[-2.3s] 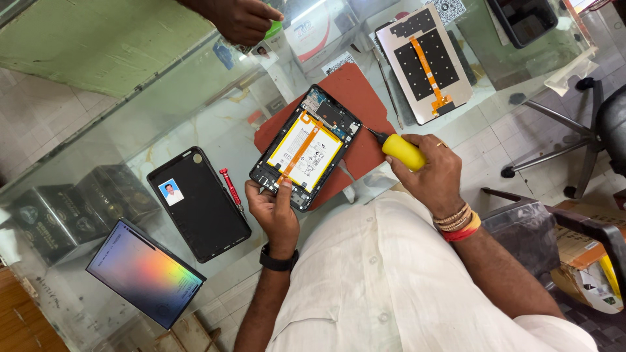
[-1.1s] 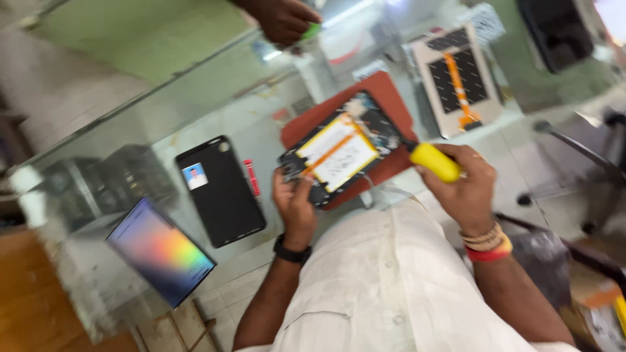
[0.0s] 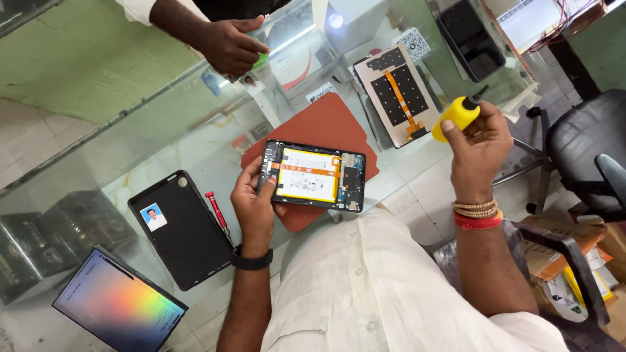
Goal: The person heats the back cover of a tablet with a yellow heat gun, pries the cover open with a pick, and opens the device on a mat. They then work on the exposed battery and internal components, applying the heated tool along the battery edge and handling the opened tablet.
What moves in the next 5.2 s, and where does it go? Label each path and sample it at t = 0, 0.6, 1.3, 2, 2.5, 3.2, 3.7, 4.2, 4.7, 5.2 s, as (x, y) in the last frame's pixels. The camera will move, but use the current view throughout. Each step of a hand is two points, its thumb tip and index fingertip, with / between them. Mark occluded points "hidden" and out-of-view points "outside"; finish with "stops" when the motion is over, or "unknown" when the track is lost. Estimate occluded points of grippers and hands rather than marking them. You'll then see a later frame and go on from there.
opened tablet with exposed battery: (312, 176) (311, 181) (314, 180) (304, 182) stops
yellow bottle-shaped tool with black nozzle: (457, 117) (463, 78) (452, 75) stops
left hand: (273, 178)/(265, 159) (269, 161)/(267, 152) stops
right hand: (446, 122)/(468, 102) (448, 74)/(482, 56) (342, 154)/(346, 150) (302, 146)/(305, 142) (294, 144)/(300, 141) (297, 140)/(302, 140) (302, 136)/(305, 135) (291, 143)/(295, 138) (289, 148)/(297, 137) (287, 155)/(297, 136)

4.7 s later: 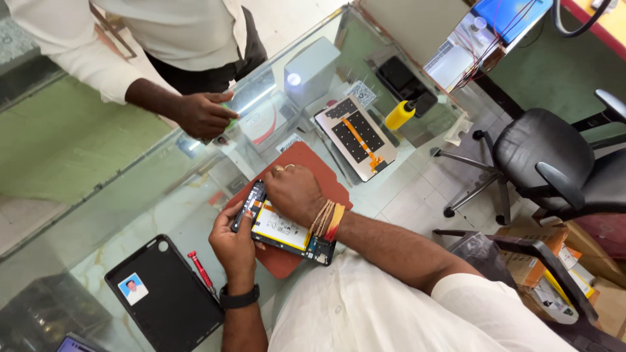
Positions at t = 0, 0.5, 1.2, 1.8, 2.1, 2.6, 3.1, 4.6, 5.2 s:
right hand: (270, 196)/(276, 185) (269, 203)/(276, 184) (274, 188)/(278, 184) (277, 182)/(281, 178) (274, 191)/(279, 185) (278, 184)/(281, 183) (279, 183)/(283, 181) (280, 183)/(288, 181) (290, 158)/(295, 153)

